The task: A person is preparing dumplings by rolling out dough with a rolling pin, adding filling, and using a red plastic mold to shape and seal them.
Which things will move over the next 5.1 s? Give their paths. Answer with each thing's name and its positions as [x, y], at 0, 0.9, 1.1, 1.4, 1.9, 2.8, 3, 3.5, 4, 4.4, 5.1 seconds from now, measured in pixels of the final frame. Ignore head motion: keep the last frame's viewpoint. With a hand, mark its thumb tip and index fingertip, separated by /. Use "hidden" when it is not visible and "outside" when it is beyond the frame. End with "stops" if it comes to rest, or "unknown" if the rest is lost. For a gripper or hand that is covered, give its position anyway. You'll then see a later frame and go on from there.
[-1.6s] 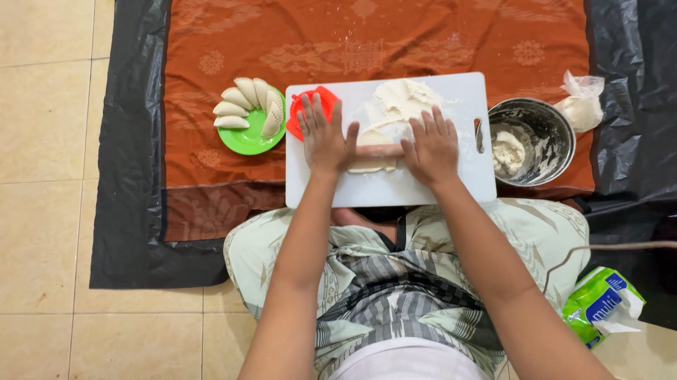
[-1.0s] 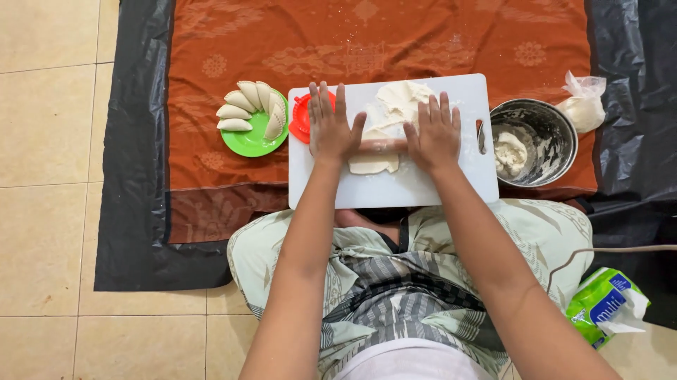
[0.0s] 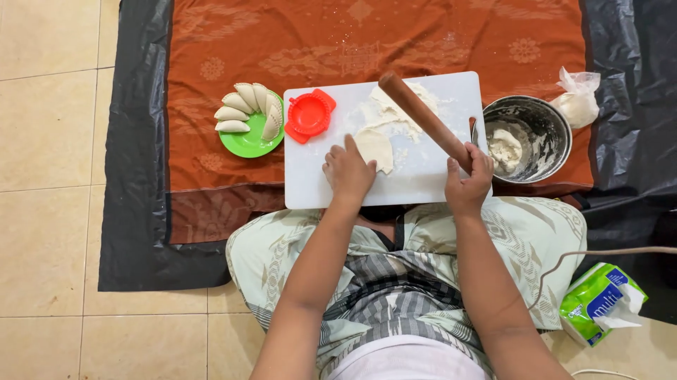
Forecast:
wooden rolling pin: [428, 122] [423, 124] [385, 161] [386, 153] [377, 153] [383, 156] [381, 162] [410, 123] [406, 126] [404, 128] [376, 140]
left hand: [373, 164]/[347, 138] [390, 179]/[379, 160] [364, 169]/[346, 146] [368, 135]/[348, 112] [356, 136]/[335, 115] [368, 160]/[346, 133] [332, 157]/[325, 135] [372, 148]/[344, 131] [355, 133]/[353, 135] [384, 185]/[377, 172] [353, 112]/[335, 91]
right hand: [451, 159]/[465, 145] [445, 160]/[458, 148] [420, 176]/[426, 158] [408, 143]/[414, 124] [399, 144]/[405, 124] [407, 161]/[413, 137] [415, 169]/[416, 149] [442, 146]/[455, 132] [440, 149]/[451, 134] [439, 150]/[450, 135] [401, 115]/[409, 93]

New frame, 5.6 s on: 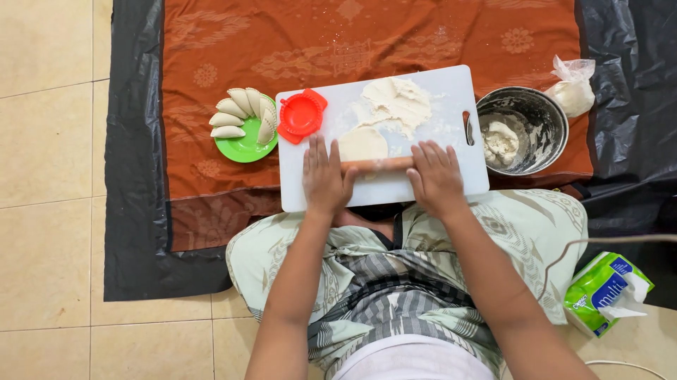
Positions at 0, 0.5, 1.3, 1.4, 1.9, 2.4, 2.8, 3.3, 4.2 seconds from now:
wooden rolling pin: [381, 165] [393, 142] [410, 129] [410, 129] [409, 131] [382, 160] [380, 157] [381, 150] [395, 119]
flat dough wrapper: [362, 149] [362, 149] [370, 156] [374, 156] [357, 168] [360, 163] stops
left hand: [360, 170]/[336, 143] [332, 170]/[317, 150] [354, 157]/[349, 155] [361, 151]/[357, 154] [337, 155]/[324, 141] [358, 152]/[339, 129] [357, 151]/[333, 126] [358, 144]/[334, 118] [342, 180]/[328, 159]
right hand: [407, 170]/[412, 147] [431, 160]/[439, 144] [442, 153]/[455, 139] [441, 153]/[455, 140] [441, 155]/[454, 141] [398, 156]/[407, 130] [402, 150]/[410, 123] [401, 129]/[412, 107] [429, 143]/[436, 129]

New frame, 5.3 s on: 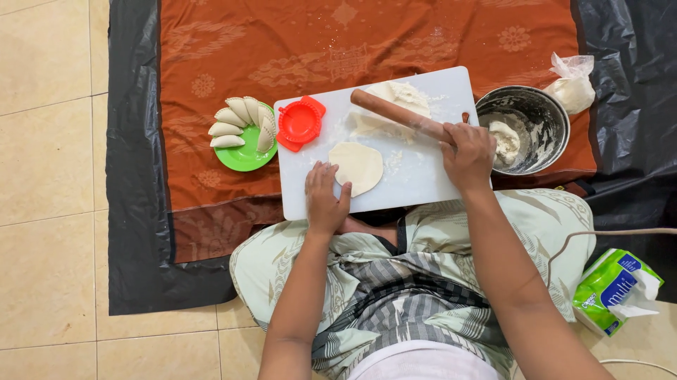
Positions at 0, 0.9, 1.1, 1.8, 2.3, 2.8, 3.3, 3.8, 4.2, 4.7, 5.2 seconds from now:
wooden rolling pin: [406, 118] [400, 107] [399, 110] [398, 120] [379, 136] [384, 166] [382, 162] [381, 166] [378, 164] [362, 176] [367, 148]
left hand: [351, 184]/[338, 166] [356, 162]/[323, 147] [357, 166]/[327, 158] [354, 170]/[331, 158] [326, 161]/[316, 143] [341, 185]/[336, 166] [340, 182]/[328, 168] [339, 187]/[324, 172] [320, 169]/[327, 188] [326, 181]/[311, 179] [349, 134]/[322, 115]
right hand: [439, 145]/[445, 129] [438, 129]/[438, 118] [433, 128]/[438, 115] [426, 137]/[434, 118] [419, 145]/[420, 132] [377, 180]/[383, 148] [337, 200]/[339, 166] [364, 176]/[375, 147] [371, 176]/[383, 144] [392, 179]/[400, 156] [382, 126]/[393, 105]

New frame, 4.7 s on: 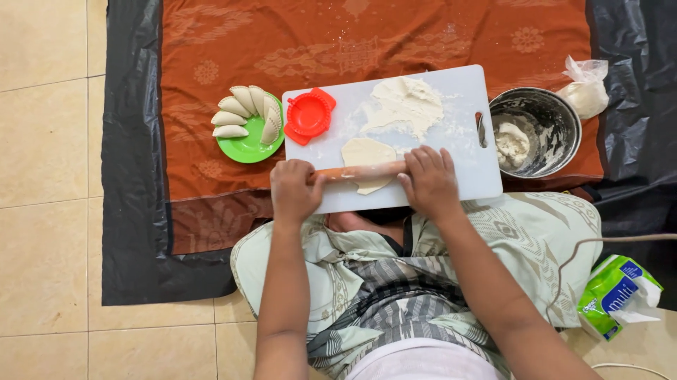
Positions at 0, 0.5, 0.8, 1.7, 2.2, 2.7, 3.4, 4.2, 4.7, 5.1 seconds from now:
wooden rolling pin: [365, 172] [370, 144] [368, 174] [367, 176] [411, 127] [420, 118] [383, 167] [378, 161] [381, 145] [381, 163]
flat dough wrapper: [369, 161] [369, 161] [369, 161] [369, 161] [362, 155] [372, 145] [365, 158] stops
left hand: [328, 176]/[313, 174] [353, 129]/[326, 109] [366, 195]/[335, 165] [363, 202]/[333, 171] [373, 174]/[378, 158] [351, 139]/[351, 137] [357, 164]/[336, 138] [358, 163]/[331, 135] [358, 140]/[332, 116] [366, 174]/[335, 147]
right hand: [395, 176]/[404, 153] [386, 122]/[398, 100] [397, 192]/[410, 160] [401, 187]/[402, 162] [447, 160]/[453, 140] [457, 156]/[464, 140] [410, 169]/[410, 149] [404, 151]/[410, 124] [400, 124]/[413, 100] [401, 159]/[420, 130]

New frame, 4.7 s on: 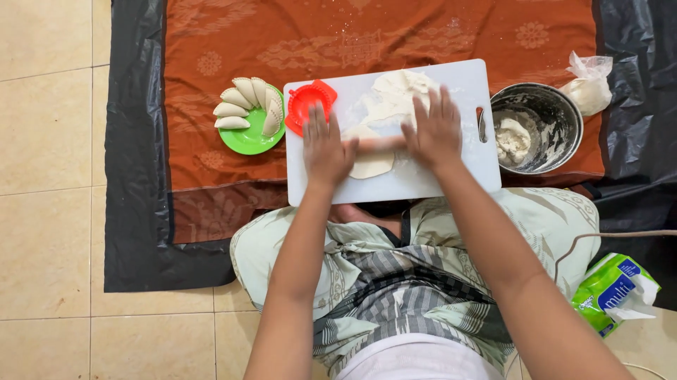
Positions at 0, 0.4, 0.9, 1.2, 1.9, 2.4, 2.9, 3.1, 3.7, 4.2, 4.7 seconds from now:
wooden rolling pin: [381, 142] [382, 161] [382, 170] [383, 158] [380, 156] [375, 140] [376, 136] [373, 122] [378, 166] [407, 94] [415, 95]
flat dough wrapper: [368, 154] [368, 154] [368, 154] [368, 154] [368, 154] [368, 154] [368, 154] [368, 154] [368, 154] [368, 154] [354, 155]
left hand: [358, 137]/[332, 113] [365, 171]/[335, 143] [366, 192]/[335, 162] [363, 161]/[336, 138] [360, 161]/[335, 139] [353, 134]/[324, 109] [355, 124]/[325, 102] [353, 100]/[326, 76] [349, 181]/[326, 149] [332, 168]/[316, 151] [323, 140]/[318, 120]
right hand: [400, 122]/[414, 97] [401, 157]/[421, 128] [401, 190]/[420, 152] [404, 154]/[419, 123] [402, 145]/[415, 114] [393, 113]/[409, 82] [395, 113]/[410, 85] [389, 86]/[404, 60] [414, 171]/[414, 150] [437, 111]/[443, 93] [364, 159]/[378, 135]

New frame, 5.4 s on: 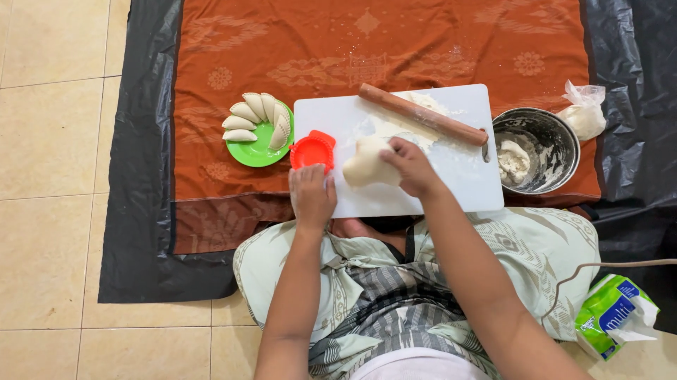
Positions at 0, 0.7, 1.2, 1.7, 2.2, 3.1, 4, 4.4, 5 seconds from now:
flat dough wrapper: [371, 163] [405, 164] [383, 174] [382, 171] [379, 167] [384, 170] [393, 168] [396, 174] [397, 180]
red plastic dumpling mold: [312, 154] [373, 166] [373, 166] [373, 166] [373, 166] [373, 166] [391, 171] [393, 174] [395, 177]
left hand: [332, 179]/[328, 168] [378, 179]/[380, 166] [368, 178]/[354, 157] [369, 180]/[351, 159] [361, 181]/[342, 164] [346, 179]/[337, 171] [384, 176]/[370, 151] [385, 180]/[373, 156] [385, 182]/[379, 167]
right hand: [382, 152]/[388, 154] [425, 170]/[431, 139] [401, 167]/[412, 153] [396, 174]/[403, 157] [401, 172]/[405, 165] [380, 205]/[375, 181] [403, 173]/[429, 144] [398, 172]/[411, 147] [389, 175]/[406, 154]

